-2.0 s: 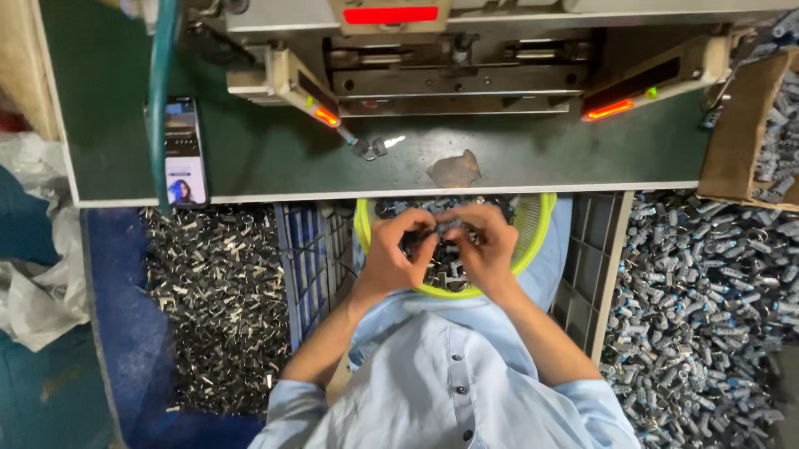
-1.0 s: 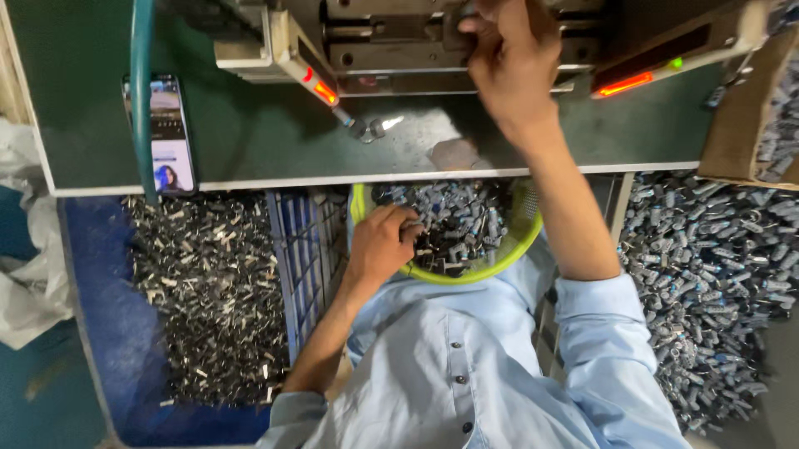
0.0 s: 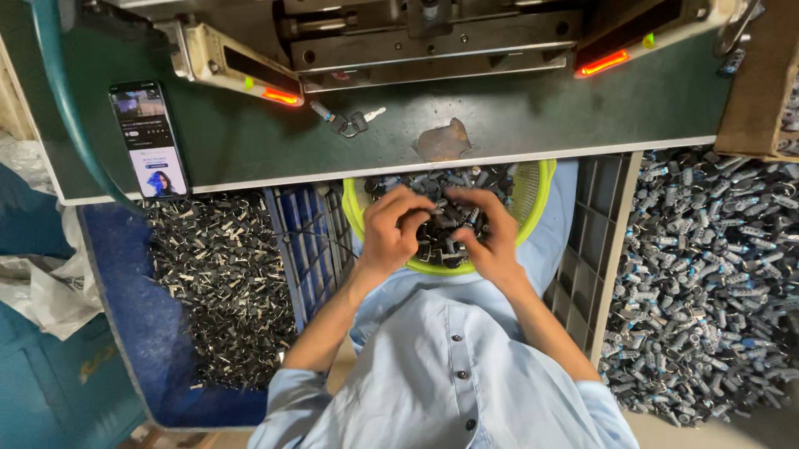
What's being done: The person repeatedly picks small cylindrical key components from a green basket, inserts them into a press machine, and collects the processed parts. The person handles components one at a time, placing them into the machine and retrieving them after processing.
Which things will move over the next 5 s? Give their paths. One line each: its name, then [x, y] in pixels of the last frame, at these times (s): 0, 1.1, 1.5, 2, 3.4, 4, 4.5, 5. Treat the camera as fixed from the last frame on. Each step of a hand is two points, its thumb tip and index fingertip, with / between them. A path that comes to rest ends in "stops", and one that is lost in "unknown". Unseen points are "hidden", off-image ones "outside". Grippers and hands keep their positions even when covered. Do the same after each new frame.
small gray lock cylinder: [433, 211] [481, 133] [433, 12] hidden hidden hidden hidden hidden
small gray lock cylinder: hidden hidden [410, 211] [433, 217] hidden hidden hidden hidden
left hand: [419, 211]/[424, 206] [400, 214]/[401, 209] [395, 203]/[409, 206] [419, 224]/[418, 218] [412, 213]/[409, 201] [418, 224]/[421, 216] [343, 274]/[346, 260] [420, 225]/[409, 211]
right hand: [451, 228]/[458, 200] [484, 130]/[504, 121] [462, 24]/[442, 22] [441, 215]/[439, 208] unknown

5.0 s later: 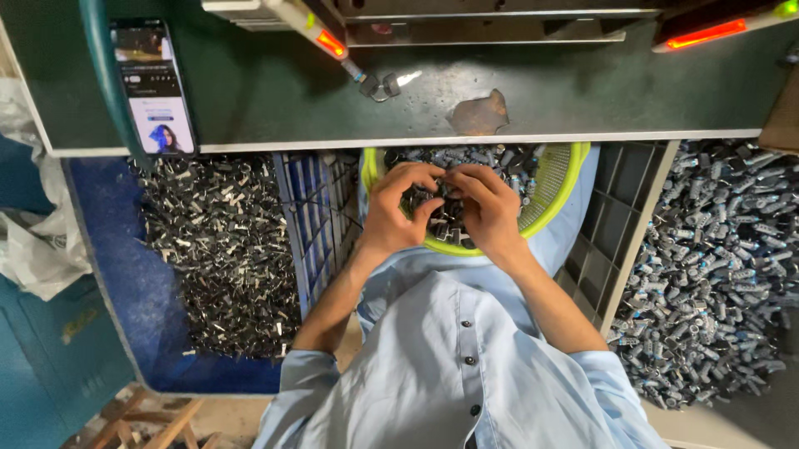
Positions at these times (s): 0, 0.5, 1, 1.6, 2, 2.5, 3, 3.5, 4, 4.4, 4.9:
small gray lock cylinder: [443, 186] [470, 195] [514, 136] outside outside hidden hidden hidden hidden hidden hidden
small gray lock cylinder: hidden hidden hidden hidden [455, 195] [461, 200] [507, 144] outside hidden hidden hidden
bunch of black-headed keys: hidden hidden hidden hidden [427, 202] [430, 201] [253, 281] hidden hidden hidden hidden
left hand: [439, 202]/[430, 187] [458, 201]/[458, 188] [413, 192]/[423, 185] [408, 199]/[417, 206] [447, 200]/[441, 187] [448, 201]/[443, 191] [298, 239]/[329, 241] [391, 200]/[407, 203] [473, 189]/[470, 182] [512, 182]/[503, 156] [499, 188]/[521, 164]
right hand: [473, 198]/[454, 178] [480, 198]/[496, 201] [508, 133]/[549, 124] [558, 14]/[537, 7] [456, 201]/[462, 189] [472, 200]/[479, 184] [500, 148]/[534, 139] outside [521, 6]/outside [562, 188]/[562, 174] [514, 188]/[535, 155]

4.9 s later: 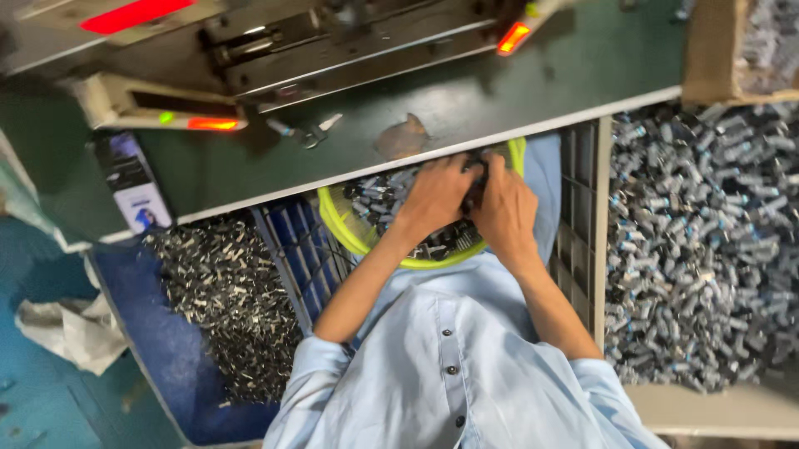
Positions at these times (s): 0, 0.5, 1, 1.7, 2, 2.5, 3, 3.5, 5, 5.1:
small gray lock cylinder: hidden [437, 202] [449, 132] outside outside outside hidden hidden hidden hidden
small gray lock cylinder: hidden hidden hidden hidden [397, 205] [405, 190] [394, 64] outside hidden hidden
small gray lock cylinder: hidden hidden hidden hidden hidden hidden hidden hidden [429, 88] outside
left hand: [461, 197]/[475, 170] [424, 214]/[421, 206] [387, 205]/[384, 197] [358, 215]/[373, 218] [392, 209]/[382, 198] [370, 226]/[374, 220] [415, 237]/[408, 218] [401, 226]/[405, 207] [385, 208]/[386, 199] [389, 203]/[397, 200]
right hand: [476, 194]/[486, 159] [449, 217]/[441, 203] [449, 134]/[470, 124] [393, 138]/[390, 116] [417, 209]/[414, 202] [418, 176]/[423, 173] [417, 73]/[416, 55] [407, 40]/[381, 33] [419, 95]/[435, 84] [392, 3]/outside

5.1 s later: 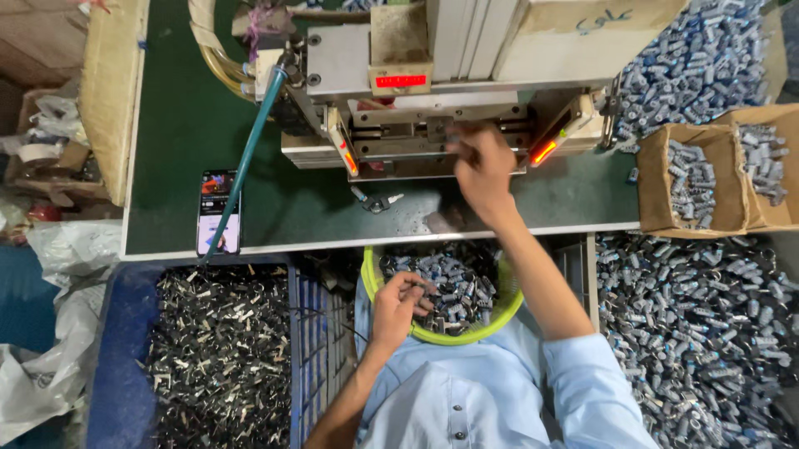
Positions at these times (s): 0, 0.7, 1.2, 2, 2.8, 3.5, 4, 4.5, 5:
small gray lock cylinder: hidden [418, 282] [432, 277] [436, 132] [439, 136] hidden hidden hidden hidden
small gray lock cylinder: hidden hidden hidden hidden [441, 302] [440, 286] [467, 189] [446, 126] [446, 129]
left hand: [419, 287]/[425, 286] [406, 287]/[405, 281] [417, 286]/[418, 280] [425, 316]/[422, 300] [441, 310]/[443, 294] [426, 295]/[425, 288] [418, 286]/[423, 281] [389, 280]/[401, 300] [399, 274]/[410, 293]
right hand: [461, 146]/[460, 136] [413, 280]/[410, 267] [424, 276]/[436, 262] [454, 140]/[438, 119] [447, 288]/[447, 281] [441, 288]/[449, 279] [463, 200]/[483, 183] [457, 136]/[452, 127] [453, 135]/[447, 126]

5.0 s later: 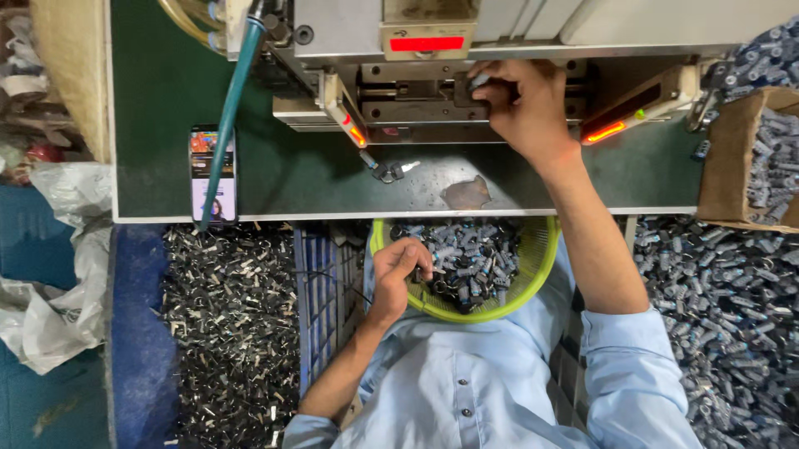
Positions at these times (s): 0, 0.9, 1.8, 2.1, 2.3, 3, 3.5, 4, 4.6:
small gray lock cylinder: hidden [460, 245] [469, 99] [467, 99] hidden hidden hidden hidden hidden
small gray lock cylinder: hidden hidden hidden hidden hidden [454, 268] [466, 258] [477, 90] hidden
left hand: [412, 247]/[423, 267] [441, 252]/[441, 243] [433, 269]/[427, 248] [430, 268]/[433, 258] [418, 270]/[426, 257] [448, 274]/[446, 260] [446, 283]/[454, 269] [430, 273]/[430, 263] [419, 262]/[416, 238]
right hand: [487, 87]/[481, 77] [463, 250]/[471, 241] [488, 101]/[485, 97] [496, 118]/[484, 109] [471, 228]/[462, 228] [466, 274]/[466, 275] [465, 260]/[486, 254] [499, 109]/[493, 96] [434, 254]/[436, 236]

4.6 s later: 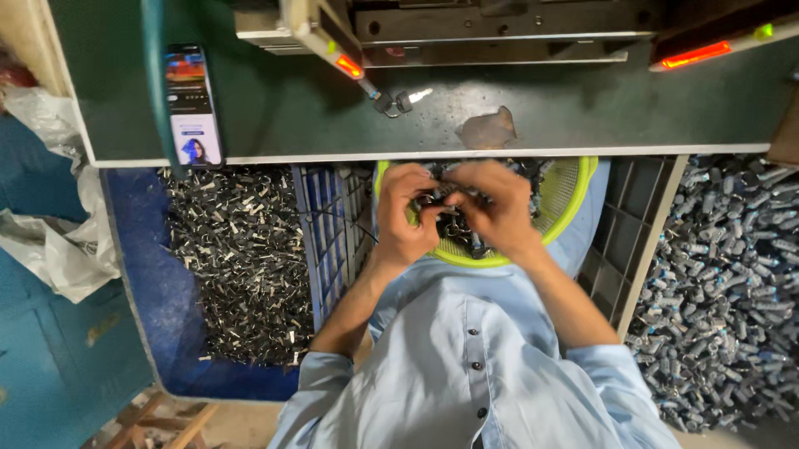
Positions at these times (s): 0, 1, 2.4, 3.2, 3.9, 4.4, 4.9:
small gray lock cylinder: [442, 197] [525, 176] hidden hidden hidden hidden hidden
small gray lock cylinder: hidden hidden hidden [495, 197] [507, 191] outside outside
bunch of black-headed keys: [424, 201] [286, 294] hidden hidden hidden hidden hidden
left hand: [430, 201]/[426, 175] [402, 219]/[415, 226] [518, 182]/[517, 178] [490, 208]/[486, 201] [453, 218]/[453, 214] [440, 208]/[440, 205] [438, 187]/[435, 179]
right hand: [446, 194]/[449, 174] [523, 170]/[537, 170] [522, 61]/[512, 48] [502, 200]/[510, 187] [506, 189]/[518, 177] [527, 0]/outside [541, 41]/[528, 23]

